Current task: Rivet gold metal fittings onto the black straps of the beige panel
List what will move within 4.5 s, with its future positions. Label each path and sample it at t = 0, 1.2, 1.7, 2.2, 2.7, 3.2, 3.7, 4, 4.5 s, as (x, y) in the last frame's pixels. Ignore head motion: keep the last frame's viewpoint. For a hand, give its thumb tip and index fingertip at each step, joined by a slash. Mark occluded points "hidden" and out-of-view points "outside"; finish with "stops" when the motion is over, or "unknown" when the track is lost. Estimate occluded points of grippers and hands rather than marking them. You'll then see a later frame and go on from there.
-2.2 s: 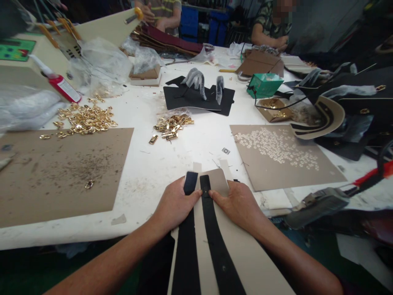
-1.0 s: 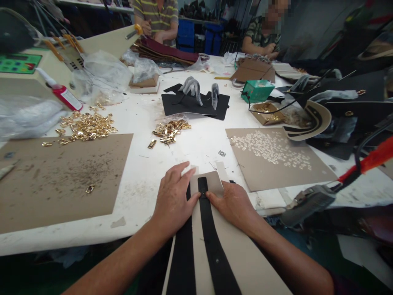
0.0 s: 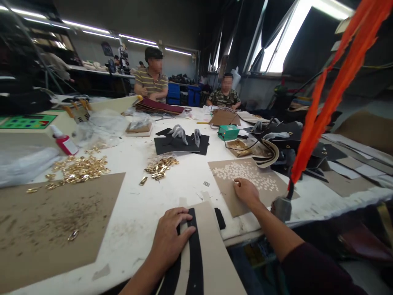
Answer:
beige panel with black straps: (200, 262) (201, 274) (204, 276) (204, 251) (197, 260) (203, 275) (200, 275) (202, 275) (201, 271)
gray electric screwdriver: (281, 211) (281, 211) (281, 211) (281, 211) (292, 219) (226, 189) (209, 180) (207, 184) (206, 188)
right hand: (237, 184)/(236, 181) (204, 213)/(204, 218) (195, 221)/(195, 225) (230, 212)/(230, 209) (275, 216)/(281, 216) (232, 190)/(223, 188) (201, 185)/(199, 181) (190, 198)/(194, 197) (183, 205)/(190, 205)

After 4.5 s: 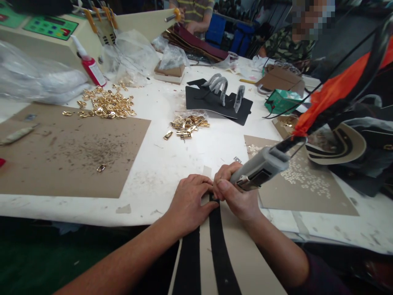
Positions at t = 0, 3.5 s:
right hand: (217, 182)/(223, 184) (173, 183)/(179, 186)

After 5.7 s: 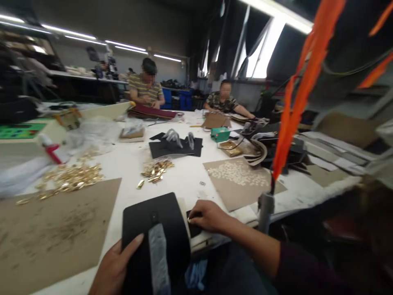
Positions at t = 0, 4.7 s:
gold ring fitting: (189, 220) (186, 230)
right hand: (189, 225)/(187, 222) (191, 232)/(193, 233)

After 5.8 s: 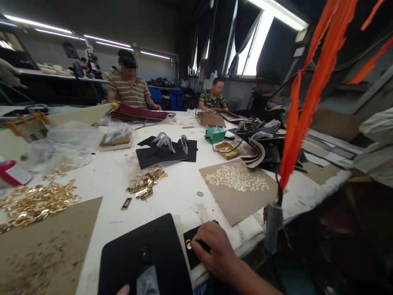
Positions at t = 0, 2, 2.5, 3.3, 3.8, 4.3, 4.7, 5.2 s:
gold ring fitting: (189, 244) hidden hidden (199, 256) hidden hidden hidden hidden

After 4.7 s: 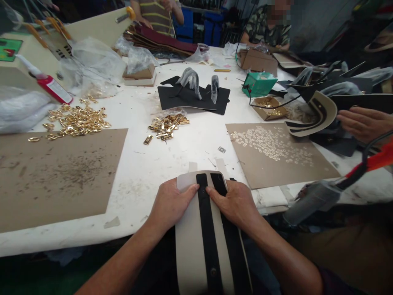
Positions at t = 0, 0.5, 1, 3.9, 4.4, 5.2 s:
beige panel with black straps: (209, 234) (207, 230) (208, 229) (210, 200) (210, 204) (211, 248)
left hand: (196, 184)/(193, 183) (194, 184)/(193, 184) (193, 182)/(186, 163) (201, 191)/(195, 181) (206, 193)/(199, 181) (204, 196)/(203, 188)
right hand: (209, 187)/(213, 193) (208, 186)/(213, 190) (207, 185)/(212, 187) (290, 162)/(287, 161) (293, 162)/(294, 164) (235, 202)/(231, 205)

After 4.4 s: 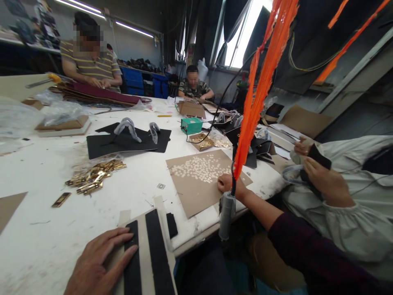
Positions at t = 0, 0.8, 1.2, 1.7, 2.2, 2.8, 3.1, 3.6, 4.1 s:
beige panel with black straps: (141, 262) outside outside outside outside outside outside outside outside
round gold rivet: hidden (146, 251) (127, 247) (125, 251) (127, 252) (127, 251) (128, 250) (129, 249) (130, 246)
left hand: (134, 250)/(131, 237) (130, 256)/(129, 246) (129, 257)/(127, 248) (129, 258)/(126, 249) (129, 257)/(128, 245) (129, 256)/(128, 245) (130, 256)/(129, 245) (130, 253)/(130, 243) (131, 253)/(131, 242)
right hand: (221, 185)/(222, 186) (149, 251)/(149, 255) (129, 251)/(129, 256) (132, 248)/(131, 252) (131, 242)/(133, 245) (132, 226)/(143, 233) (166, 217)/(170, 225) (181, 241)/(186, 244) (216, 224)/(225, 215)

